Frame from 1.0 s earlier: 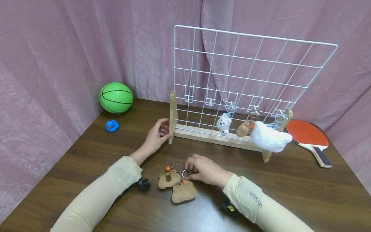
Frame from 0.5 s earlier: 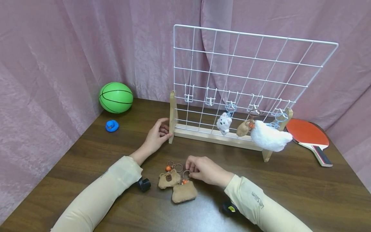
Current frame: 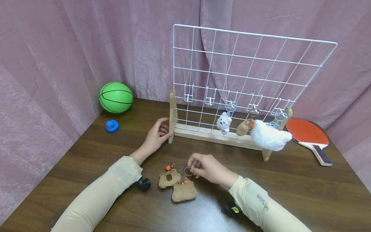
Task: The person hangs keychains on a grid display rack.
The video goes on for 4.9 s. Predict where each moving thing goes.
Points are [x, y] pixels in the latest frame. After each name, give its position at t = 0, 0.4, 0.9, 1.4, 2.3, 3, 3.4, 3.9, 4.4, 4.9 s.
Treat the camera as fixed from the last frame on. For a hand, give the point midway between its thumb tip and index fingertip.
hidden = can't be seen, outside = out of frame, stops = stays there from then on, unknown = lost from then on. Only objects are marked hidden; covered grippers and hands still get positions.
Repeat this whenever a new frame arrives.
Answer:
brown plush keychain with orange bead: [184, 191] [185, 191] [188, 187] [195, 170] [201, 134] [208, 123] [209, 122] [207, 122] stops
right hand: [188, 169] [189, 168] [192, 164] [196, 148] [207, 112] [212, 104] [211, 104] [211, 103] [212, 102] [206, 115]

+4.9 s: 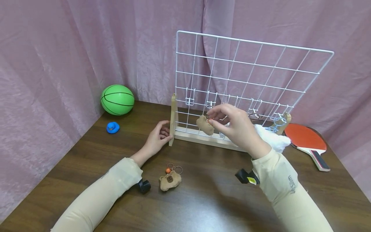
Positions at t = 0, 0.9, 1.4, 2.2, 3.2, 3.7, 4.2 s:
right hand: [208, 118] [193, 145] [187, 155] [179, 166] [178, 169] [178, 169] [181, 165]

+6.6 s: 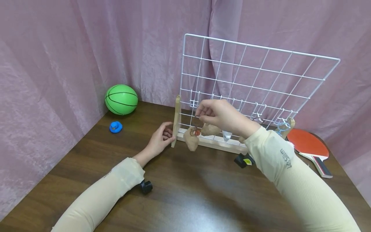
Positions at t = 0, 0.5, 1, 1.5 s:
brown plush keychain with dark snout: [191, 139] [191, 128] [191, 125] [188, 124]
right hand: [197, 118] [196, 107] [195, 106] [194, 105]

